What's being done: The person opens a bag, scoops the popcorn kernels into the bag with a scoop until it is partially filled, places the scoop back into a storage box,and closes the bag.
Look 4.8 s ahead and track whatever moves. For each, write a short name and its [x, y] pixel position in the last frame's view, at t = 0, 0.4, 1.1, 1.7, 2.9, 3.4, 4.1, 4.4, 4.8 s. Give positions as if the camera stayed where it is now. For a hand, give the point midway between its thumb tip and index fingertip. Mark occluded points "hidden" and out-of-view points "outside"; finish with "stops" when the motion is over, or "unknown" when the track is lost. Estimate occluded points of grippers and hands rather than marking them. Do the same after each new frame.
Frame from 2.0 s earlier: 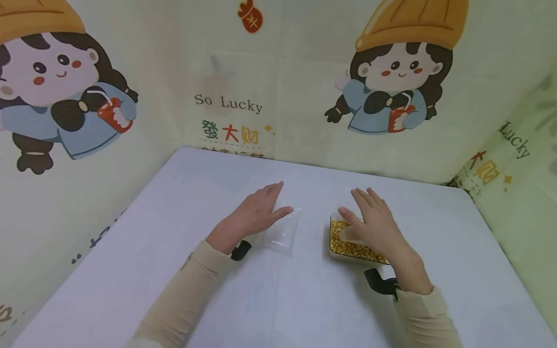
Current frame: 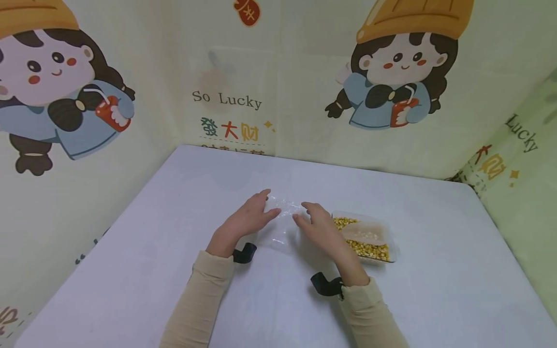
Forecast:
clear plastic zip bag: [280, 223] [280, 223] [277, 222] [277, 225] [292, 208] [298, 212] [300, 214] [302, 208] [304, 211]
left hand: [273, 201] [270, 206] [269, 202] [270, 198] [289, 181] [298, 200] [291, 198] [296, 198] [306, 207]
right hand: [298, 211] [293, 216] [292, 214] [291, 215] [310, 200] [309, 203] [317, 195] [311, 199] [312, 199]

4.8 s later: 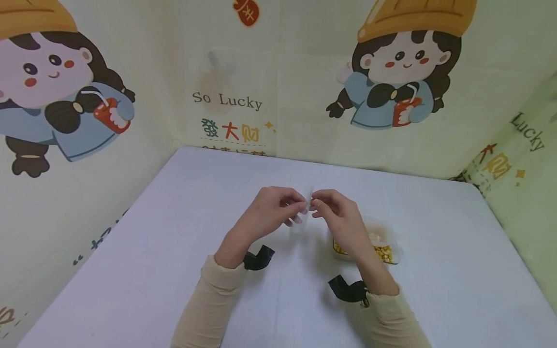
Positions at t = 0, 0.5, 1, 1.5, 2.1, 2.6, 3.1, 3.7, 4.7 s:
left hand: [307, 209] [314, 214] [315, 218] [314, 214] [310, 213] [314, 212] [311, 215] [301, 210] [323, 223]
right hand: [313, 201] [313, 200] [313, 205] [313, 204] [311, 204] [314, 208] [313, 212] [319, 214] [321, 212]

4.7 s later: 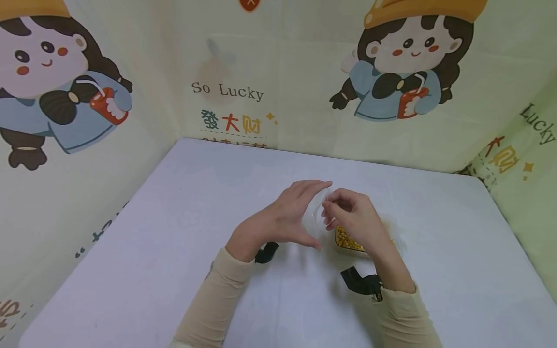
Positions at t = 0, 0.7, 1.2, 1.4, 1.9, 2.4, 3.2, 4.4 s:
left hand: [327, 218] [323, 211] [312, 206] [305, 204] [327, 214] [325, 214] [326, 217] [322, 219]
right hand: [325, 207] [330, 206] [334, 204] [338, 203] [331, 206] [330, 205] [335, 203] [421, 205]

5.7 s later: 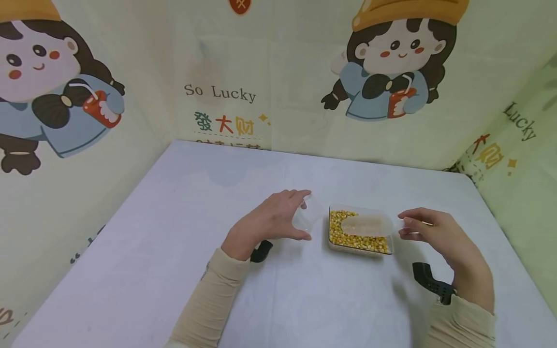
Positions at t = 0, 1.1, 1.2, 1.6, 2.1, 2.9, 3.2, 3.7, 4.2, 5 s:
translucent plastic scoop: [370, 226] [377, 225] [378, 224] [377, 222] [381, 219] [399, 220] [399, 220] [401, 222] [388, 224] [379, 224]
right hand: [403, 219] [412, 210] [413, 210] [414, 212] [420, 210] [439, 209] [437, 210] [435, 210] [418, 211] [407, 214]

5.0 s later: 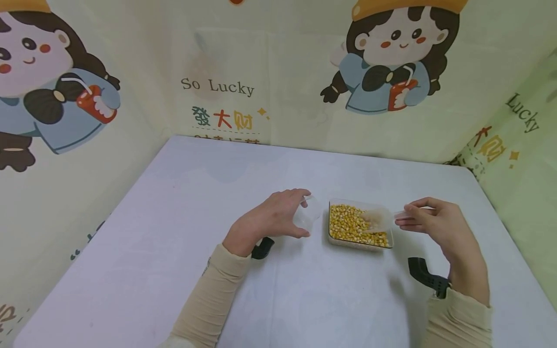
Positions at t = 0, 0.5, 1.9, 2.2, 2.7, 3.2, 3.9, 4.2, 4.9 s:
clear plastic zip bag: [306, 213] [307, 213] [307, 215] [308, 215] [309, 216] [311, 219] [316, 220] stops
translucent plastic scoop: [379, 219] [374, 220] [372, 221] [371, 220] [370, 218] [371, 217] [366, 212] [361, 211] [354, 211]
left hand: [309, 215] [309, 216] [311, 217] [312, 217] [314, 218] [316, 221] [320, 221] [320, 221] [325, 221]
right hand: [408, 208] [402, 211] [400, 213] [401, 212] [405, 211] [405, 210] [404, 205] [398, 202] [391, 201]

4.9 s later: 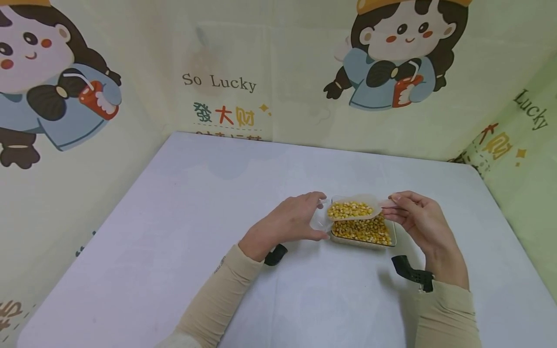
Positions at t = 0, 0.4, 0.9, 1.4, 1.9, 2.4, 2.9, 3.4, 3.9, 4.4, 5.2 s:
translucent plastic scoop: [356, 209] [350, 209] [349, 210] [348, 209] [349, 209] [355, 208] [365, 210] [380, 208] [392, 210] stops
right hand: [394, 200] [389, 199] [387, 199] [387, 197] [388, 196] [395, 197] [405, 200] [424, 201] [434, 203] [435, 202] [430, 203]

